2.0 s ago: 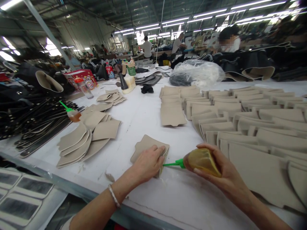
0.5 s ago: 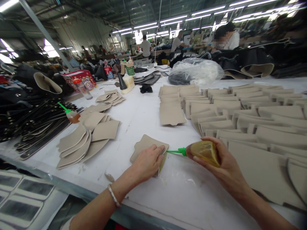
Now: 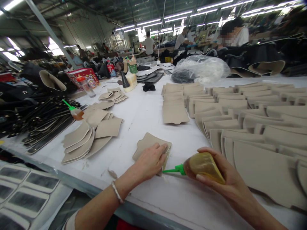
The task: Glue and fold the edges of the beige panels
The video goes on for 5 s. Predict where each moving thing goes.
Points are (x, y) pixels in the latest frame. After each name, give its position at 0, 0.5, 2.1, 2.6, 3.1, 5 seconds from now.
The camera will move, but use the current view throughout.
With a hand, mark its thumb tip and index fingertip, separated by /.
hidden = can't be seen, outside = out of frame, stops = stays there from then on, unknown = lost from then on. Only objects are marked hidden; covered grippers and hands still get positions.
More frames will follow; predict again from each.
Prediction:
amber glue bottle with green nozzle: (202, 167) (209, 163) hidden hidden hidden (207, 148)
beige tabbed panel: (150, 148) (150, 149) (176, 115) stops
beige tabbed panel: (109, 127) (109, 127) (109, 127) (110, 123) (157, 158) (139, 153)
left hand: (165, 154)/(168, 147) (164, 152)/(167, 146) (150, 128)/(146, 122) (99, 124)/(105, 119) (142, 159)/(146, 149) (147, 161)/(154, 147)
right hand: (198, 168)/(201, 150) (207, 164)/(206, 149) unknown

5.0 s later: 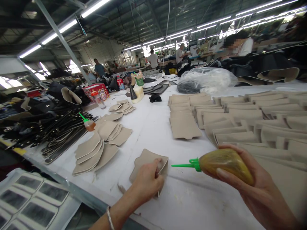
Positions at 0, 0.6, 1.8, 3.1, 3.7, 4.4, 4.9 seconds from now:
amber glue bottle with green nozzle: (223, 165) (196, 167) (200, 168) (200, 175) (197, 189) (196, 194) (196, 181)
right hand: (215, 173)/(220, 149) (189, 172)/(193, 151) (194, 173)/(198, 156) (195, 176)/(199, 158) (193, 190)/(195, 169) (192, 196)/(195, 174) (192, 184)/(195, 164)

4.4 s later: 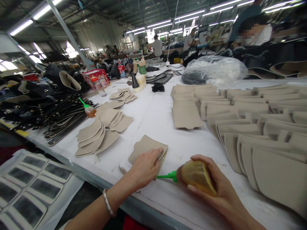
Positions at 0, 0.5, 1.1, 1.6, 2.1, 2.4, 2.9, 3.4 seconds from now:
amber glue bottle with green nozzle: (195, 176) (196, 165) (201, 157) (199, 163) (195, 174) (196, 175) (205, 163) (241, 155)
left hand: (157, 159)/(164, 151) (157, 159)/(164, 151) (157, 159)/(164, 151) (157, 159)/(164, 151) (157, 159)/(164, 150) (157, 160)/(164, 150) (157, 161)/(164, 151) (141, 149)/(141, 144)
right hand: (191, 178)/(195, 159) (192, 168)/(196, 150) (195, 159)/(202, 144) (193, 166)/(199, 150) (190, 175)/(194, 157) (191, 176)/(195, 157) (204, 164)/(204, 151) (251, 147)/(236, 142)

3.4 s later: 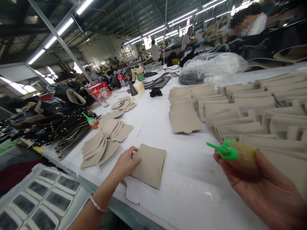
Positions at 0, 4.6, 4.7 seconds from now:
amber glue bottle with green nozzle: (241, 159) hidden (204, 161)
beige tabbed panel: (148, 165) (184, 139) (184, 139)
beige tabbed panel: (123, 132) (144, 161) (144, 160)
left hand: (139, 158)/(140, 153) (153, 163)/(162, 152) (154, 163)/(162, 154)

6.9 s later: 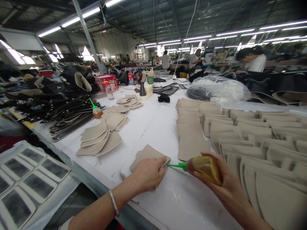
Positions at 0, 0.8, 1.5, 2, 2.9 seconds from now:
amber glue bottle with green nozzle: (203, 169) (198, 184) (203, 179) (201, 177) (198, 185)
right hand: (197, 172)/(202, 157) (194, 186)/(197, 167) (198, 183)/(203, 167) (197, 178)/(201, 161) (194, 185)/(197, 167)

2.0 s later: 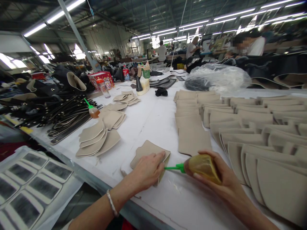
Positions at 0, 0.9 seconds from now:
amber glue bottle with green nozzle: (201, 168) (199, 176)
right hand: (197, 169)/(201, 153) (194, 177)/(197, 158)

